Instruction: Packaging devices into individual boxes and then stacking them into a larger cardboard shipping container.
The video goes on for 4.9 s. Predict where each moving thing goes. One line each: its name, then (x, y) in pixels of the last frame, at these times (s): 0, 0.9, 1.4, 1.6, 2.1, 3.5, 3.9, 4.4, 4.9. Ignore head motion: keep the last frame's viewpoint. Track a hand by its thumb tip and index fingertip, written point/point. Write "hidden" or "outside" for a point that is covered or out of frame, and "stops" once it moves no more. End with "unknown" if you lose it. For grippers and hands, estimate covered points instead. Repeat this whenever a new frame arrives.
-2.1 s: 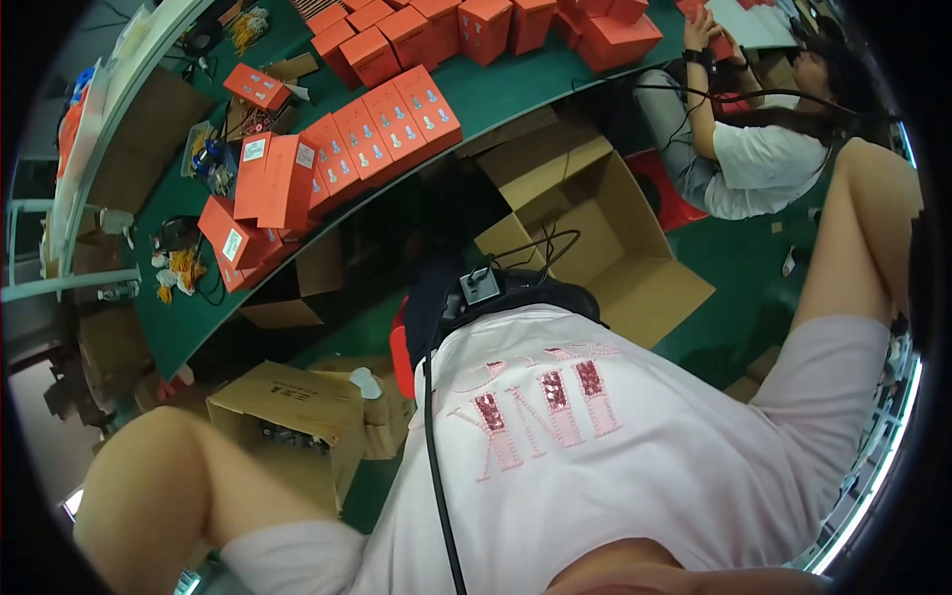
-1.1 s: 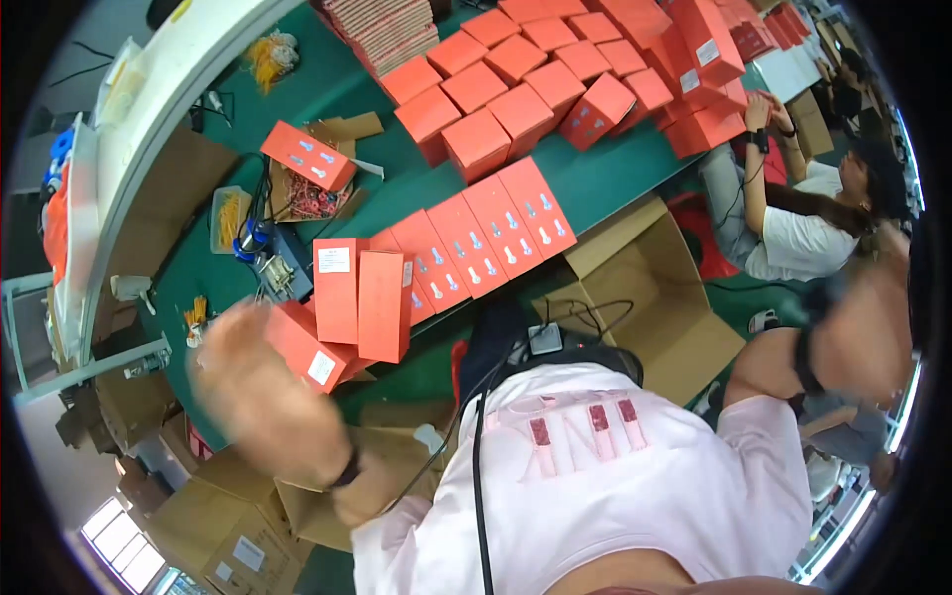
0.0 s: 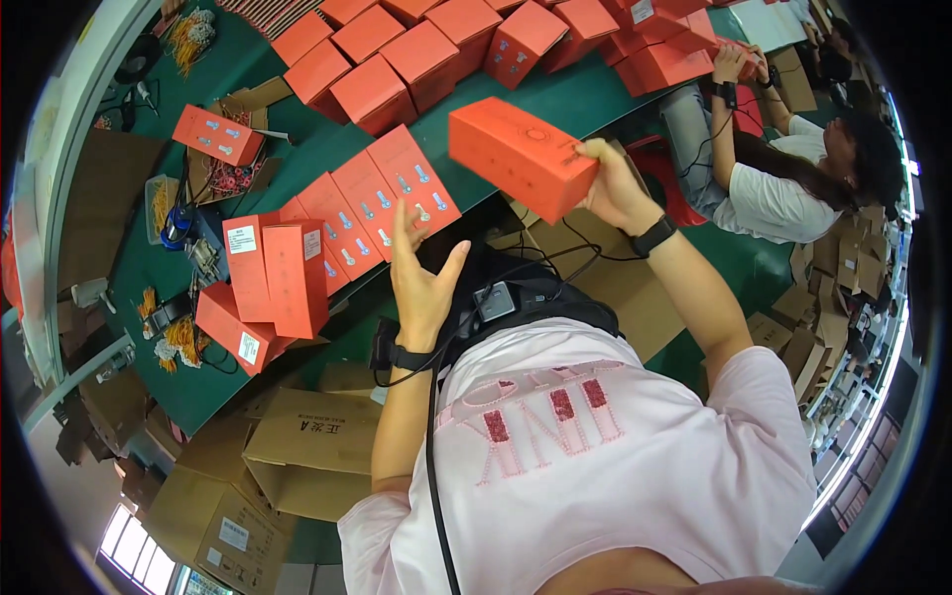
red handheld fan box: (521, 156) (394, 204) (354, 184) (336, 194) (353, 262) (347, 257) (331, 272) (306, 290) (294, 312)
grey handheld fan in white bag: hidden hidden hidden hidden hidden (396, 228) (396, 214) (401, 187) (393, 189)
left hand: (464, 244)/(402, 199) (442, 228)/(374, 198) (440, 230)/(381, 151) (433, 235)/(385, 162) (441, 284)/(419, 220) (414, 280)/(366, 214) (401, 269)/(350, 219) (423, 229)/(355, 191) (422, 201)/(387, 173)
right hand: (577, 143)/(544, 142) (433, 229)/(417, 134) (440, 204)/(405, 137) (426, 201)/(419, 136) (439, 270)/(434, 200) (414, 251)/(391, 224) (421, 179)/(418, 173) (427, 158)/(410, 147) (397, 175)/(396, 165)

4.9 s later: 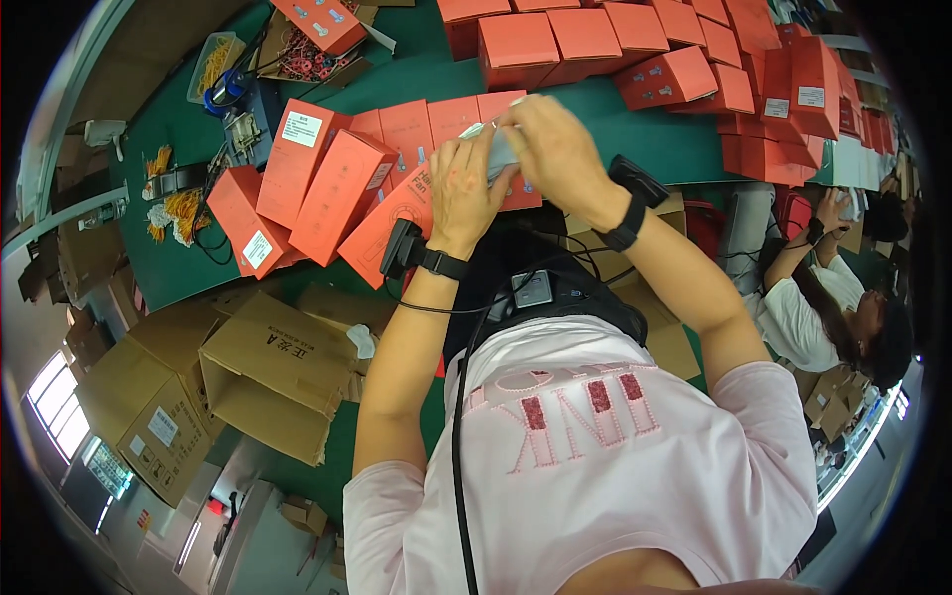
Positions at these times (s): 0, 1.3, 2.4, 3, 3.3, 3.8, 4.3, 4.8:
grey handheld fan in white bag: (491, 149) (377, 149) (423, 158) (428, 158) (418, 158) (437, 121) (482, 61) (466, 114)
left hand: (509, 173)/(491, 129) (274, 143)/(313, 108) (342, 98)/(395, 80) (354, 85)/(408, 74) (339, 79)/(393, 59) (505, 154)/(470, 111) (534, 227)/(537, 150) (477, 123)/(500, 105)
right hand: (506, 138)/(509, 128) (548, 135)/(533, 106) (486, 236)/(456, 191) (502, 259)/(459, 180) (512, 269)/(470, 178) (507, 198)/(538, 131) (577, 152)/(565, 108) (476, 204)/(501, 137)

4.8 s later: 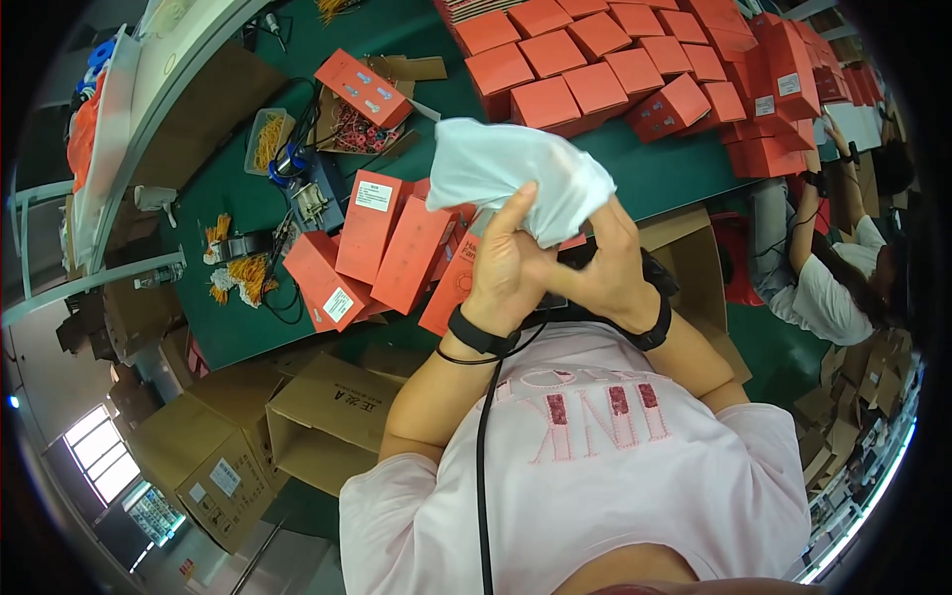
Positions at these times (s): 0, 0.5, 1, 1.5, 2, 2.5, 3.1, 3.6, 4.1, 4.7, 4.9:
red handheld fan box: (454, 283) (454, 283) (454, 283) (456, 284) (448, 295) (452, 288) (511, 230) (529, 193) (520, 192) (568, 194) (647, 182)
grey handheld fan in white bag: (521, 176) (508, 191) (582, 313) (551, 202) (511, 221) (522, 209) (515, 246) hidden hidden hidden hidden
clear plastic tray: (542, 187) (542, 187) (542, 187) (542, 187) (494, 236) (515, 212) (505, 246) hidden hidden hidden hidden
left hand: (530, 182)/(543, 164) (497, 164)/(510, 153) (526, 312)/(549, 287) (516, 297)/(452, 235) (513, 257)/(479, 212) (512, 262)/(492, 216) (553, 262)/(462, 231) (565, 216)/(531, 178) (566, 217)/(492, 172) (565, 237)/(514, 191) (545, 245)/(511, 209)
right hand: (540, 244)/(551, 190) (589, 241)/(622, 201) (571, 272)/(548, 293) (583, 212)/(548, 186) (498, 196)/(497, 178) (532, 176)/(544, 158) (579, 268)/(550, 209) (543, 185)/(540, 120) (540, 210)/(524, 180) (560, 211)/(582, 128) (650, 163)/(661, 114)

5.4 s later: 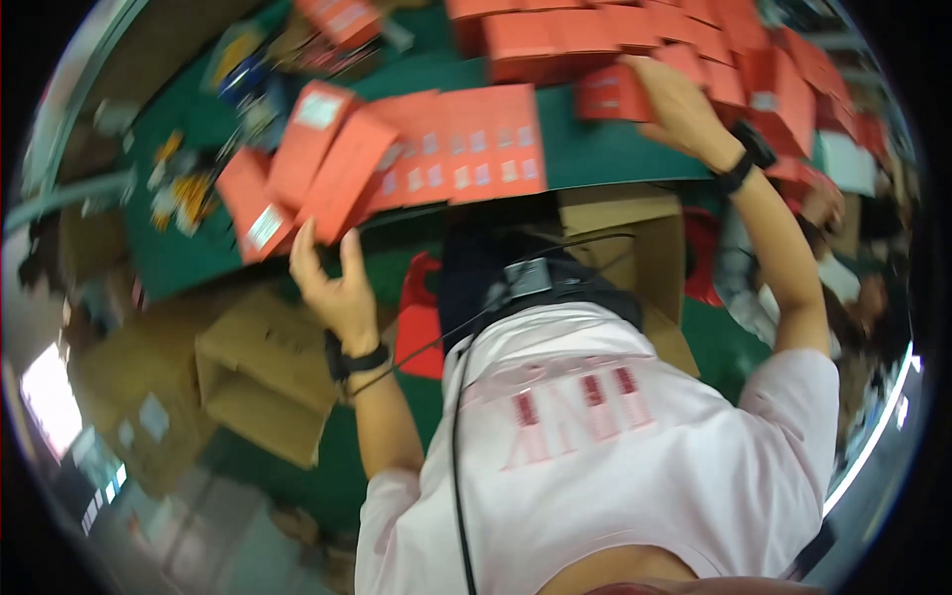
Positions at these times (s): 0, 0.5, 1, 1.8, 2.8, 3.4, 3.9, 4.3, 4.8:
red handheld fan box: (348, 173) (348, 170) (483, 111) (454, 152) (440, 141) (438, 141) (427, 116) (417, 136) (371, 149)
grey handheld fan in white bag: hidden hidden hidden hidden hidden (451, 164) (419, 157) (421, 170) (458, 140)
clear plastic tray: hidden hidden hidden hidden hidden hidden (426, 143) (426, 159) (462, 136)
left hand: (352, 233)/(312, 219) (390, 167)/(342, 124) (511, 178)/(453, 120) (486, 194)/(493, 115) (451, 212)/(423, 123) (442, 217)/(426, 128) (424, 206)/(397, 119) (420, 222)/(396, 133) (413, 201)/(394, 132)
right hand: (646, 110)/(624, 49) (538, 135)/(553, 63) (485, 166)/(511, 58) (506, 175)/(513, 121) (508, 182)/(486, 164) (455, 182)/(444, 145) (453, 180)/(429, 125) (442, 203)/(433, 181) (515, 133)/(511, 116)

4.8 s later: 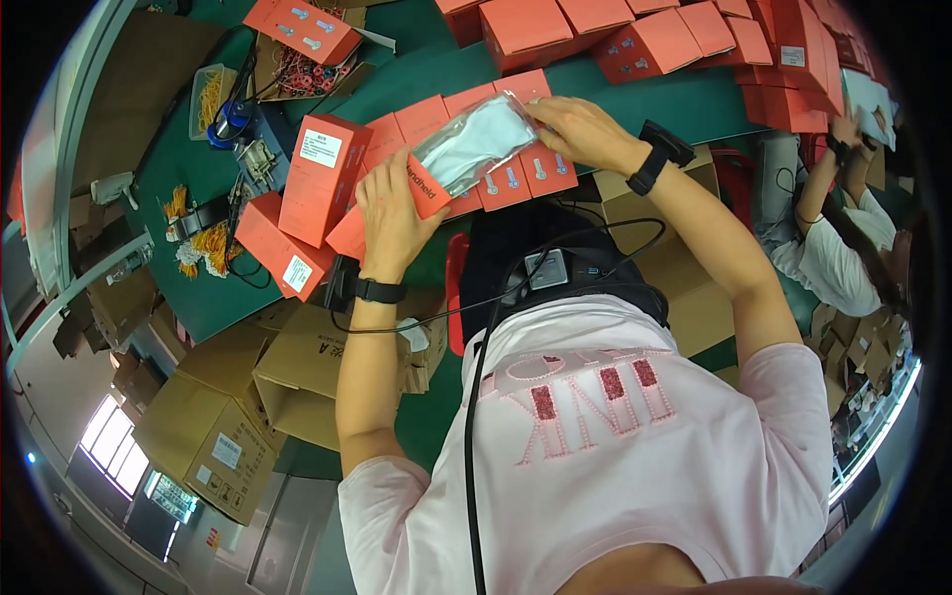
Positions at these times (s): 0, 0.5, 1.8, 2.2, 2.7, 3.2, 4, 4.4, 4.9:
red handheld fan box: (387, 208) (363, 249) stops
grey handheld fan in white bag: (476, 143) (473, 145) (451, 176) (469, 167) (461, 153) (470, 159) (464, 155) (470, 126) (490, 108)
clear plastic tray: (480, 143) (476, 140) (512, 127) stops
left hand: (441, 212)/(405, 148) (489, 176)/(455, 121) (341, 144)/(389, 118) (340, 121)/(381, 99) (392, 126)/(432, 97) (361, 113)/(413, 87) (353, 110)/(401, 78) (544, 149)/(492, 104) (532, 143)/(539, 108)
right hand: (536, 126)/(528, 107) (493, 135)/(488, 120) (529, 214)/(512, 178) (538, 217)/(518, 173) (541, 221)/(518, 194) (539, 208)/(518, 181) (562, 224)/(531, 166) (568, 192)/(568, 124) (544, 223)/(553, 132)

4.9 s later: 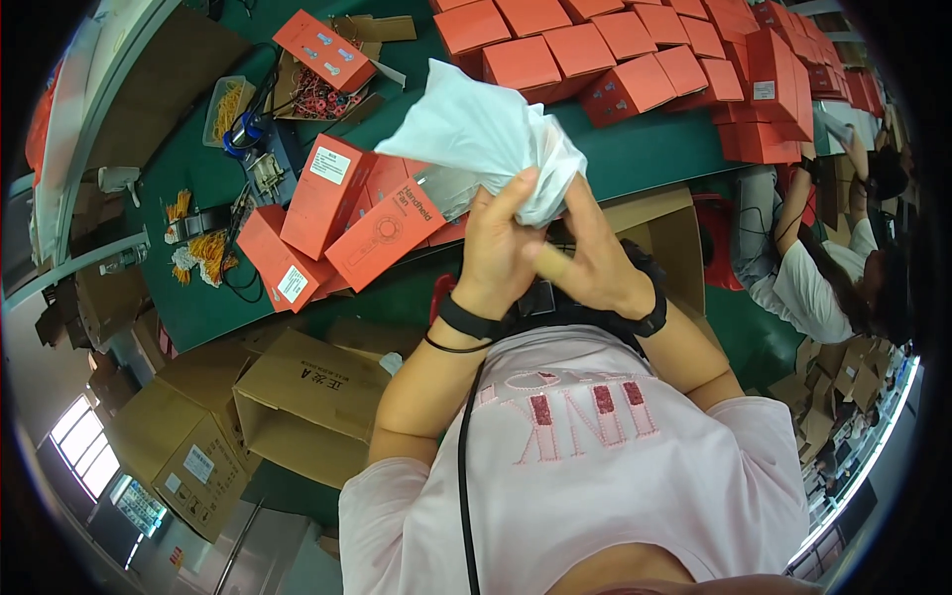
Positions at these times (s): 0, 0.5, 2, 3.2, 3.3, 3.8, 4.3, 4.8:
red handheld fan box: (385, 234) (385, 234) (371, 245) (435, 203) (440, 201) (425, 208) (437, 187) (574, 172)
grey handheld fan in white bag: (488, 137) (473, 161) (464, 181) hidden hidden hidden hidden hidden
left hand: (522, 168)/(529, 140) (513, 187)/(514, 153) (456, 228)/(416, 165) (489, 218)/(450, 185) (488, 220)/(437, 186) (498, 220)/(406, 183) (503, 196)/(428, 160) (567, 243)/(507, 168)
right hand: (529, 239)/(540, 160) (557, 224)/(559, 187) (468, 152)/(469, 108) (474, 206)/(477, 103) (455, 206)/(467, 109) (451, 221)/(428, 188) (464, 211)/(437, 176) (567, 192)/(562, 101)

